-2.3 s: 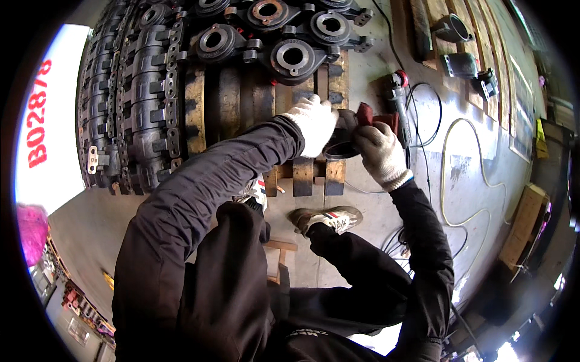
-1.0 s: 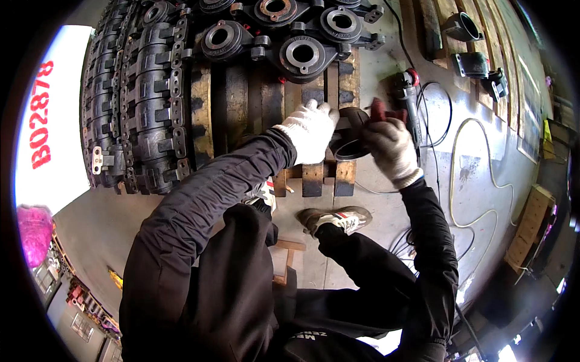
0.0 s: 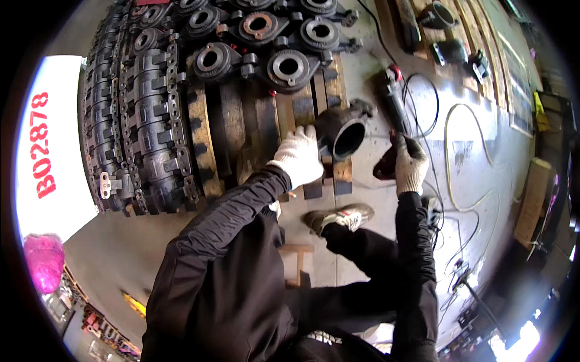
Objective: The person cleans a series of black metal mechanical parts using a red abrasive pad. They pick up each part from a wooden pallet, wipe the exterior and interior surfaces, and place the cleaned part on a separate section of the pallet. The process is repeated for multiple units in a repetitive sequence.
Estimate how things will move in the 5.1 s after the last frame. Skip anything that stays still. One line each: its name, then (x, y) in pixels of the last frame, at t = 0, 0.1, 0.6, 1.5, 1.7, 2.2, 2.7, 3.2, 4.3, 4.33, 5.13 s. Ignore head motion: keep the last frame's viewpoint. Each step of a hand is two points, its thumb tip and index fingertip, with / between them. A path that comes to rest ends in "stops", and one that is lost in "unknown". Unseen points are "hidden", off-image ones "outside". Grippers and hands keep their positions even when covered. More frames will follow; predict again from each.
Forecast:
black metal bearing housing: (341, 132) (338, 130) (334, 126) (330, 127) (328, 126) (315, 132) (326, 133) (324, 133) (317, 129) (316, 128) (280, 133)
crumpled red abrasive pad: (387, 161) (373, 167) (357, 141) (356, 146) (395, 156) (353, 166) (379, 151) (354, 113) (357, 161) (354, 161) (340, 170)
left hand: (311, 159)/(304, 128) (313, 160)/(301, 129) (313, 161)/(303, 118) (305, 160)/(296, 118) (302, 157)/(292, 122) (293, 148)/(297, 149) (315, 151)/(307, 150) (329, 162)/(311, 148) (301, 155)/(297, 157) (302, 157)/(297, 160) (245, 132)/(243, 135)
right hand: (395, 138)/(393, 138) (387, 144)/(383, 143) (330, 148)/(334, 138) (328, 163)/(329, 148) (372, 158)/(374, 151) (364, 151)/(368, 148) (367, 145)/(368, 139) (338, 138)/(335, 129) (372, 140)/(372, 138) (370, 141)/(370, 139) (367, 158)/(359, 156)

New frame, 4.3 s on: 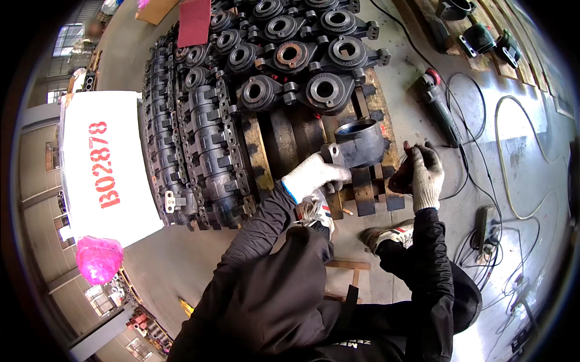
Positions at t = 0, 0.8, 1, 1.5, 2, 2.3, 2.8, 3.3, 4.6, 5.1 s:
black metal bearing housing: (358, 145) (328, 153) (325, 142) (326, 146) (328, 145) (335, 144) (357, 151) (353, 165) (352, 179) (350, 168)
crumpled red abrasive pad: (402, 174) (392, 185) (396, 186) (391, 177) (384, 183) (389, 185) (391, 191) (402, 189) (400, 161) (389, 162)
left hand: (347, 174)/(343, 177) (295, 154)/(293, 158) (292, 144)/(293, 150) (289, 132)/(297, 139) (285, 131)/(294, 134) (303, 146)/(303, 143) (327, 162)/(313, 150) (313, 173)/(315, 153) (310, 191)/(322, 173) (319, 183)/(326, 169)
right hand: (415, 152)/(416, 150) (417, 170)/(410, 169) (421, 174)/(416, 171) (373, 190)/(395, 172) (377, 206)/(389, 177) (382, 204)/(392, 179) (391, 201)/(404, 185) (406, 192)/(415, 185) (405, 159)/(405, 155) (390, 156)/(399, 154)

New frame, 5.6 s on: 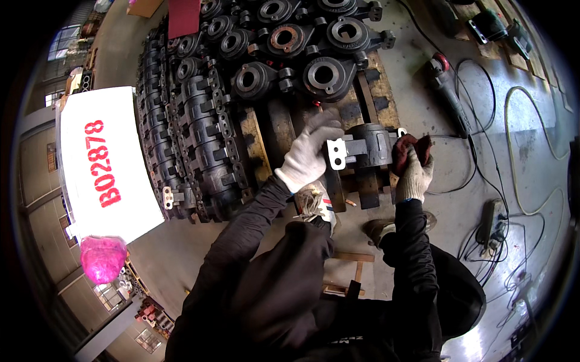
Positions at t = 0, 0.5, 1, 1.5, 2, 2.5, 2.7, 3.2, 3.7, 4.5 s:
black metal bearing housing: (369, 147) (362, 151) (358, 153) (375, 143) (394, 141) (392, 140) (389, 139) (386, 141) (393, 143) (381, 152)
crumpled red abrasive pad: (409, 150) (442, 165) (405, 139) (423, 134) (424, 143) (425, 135) (410, 161) (382, 141) (426, 151) (375, 134)
left hand: (331, 151)/(342, 127) (331, 141)/(322, 142) (316, 127)/(319, 146) (354, 156)/(337, 138) (385, 157)/(364, 137) (385, 155)/(362, 135) (381, 156)/(361, 133) (372, 155)/(370, 125) (391, 163)/(379, 128) (380, 164)/(380, 154)
right hand: (411, 149)/(421, 144) (444, 164)/(454, 161) (411, 130)/(409, 126) (429, 131)/(433, 126) (419, 147)/(425, 137) (423, 134)/(424, 128) (410, 161)/(415, 149) (377, 153)/(391, 129) (426, 150)/(435, 135) (373, 142)/(378, 130)

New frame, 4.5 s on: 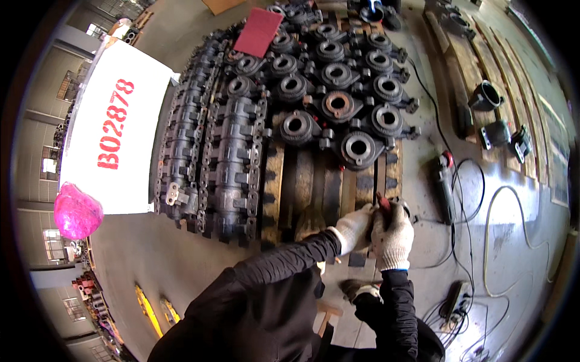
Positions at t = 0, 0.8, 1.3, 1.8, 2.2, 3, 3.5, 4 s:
black metal bearing housing: (378, 223) (383, 216) (391, 225) (391, 226) (391, 221) (393, 224) (386, 224) (385, 227)
crumpled red abrasive pad: (384, 206) (392, 202) (460, 228) (402, 232) (401, 217) (407, 240) hidden hidden
left hand: (375, 232)/(376, 224) (370, 227)/(375, 222) (370, 249)/(373, 215) (374, 249)/(367, 212) (382, 241)/(376, 214) (372, 245)/(371, 209) (370, 244)/(369, 205) (361, 246)/(365, 212)
right hand: (380, 212)/(387, 204) (388, 208)/(395, 203) (458, 225)/(466, 216) (394, 235)/(401, 223) (396, 218)/(398, 207) (402, 242)/(411, 231) (392, 234)/(392, 228) (388, 235)/(391, 233)

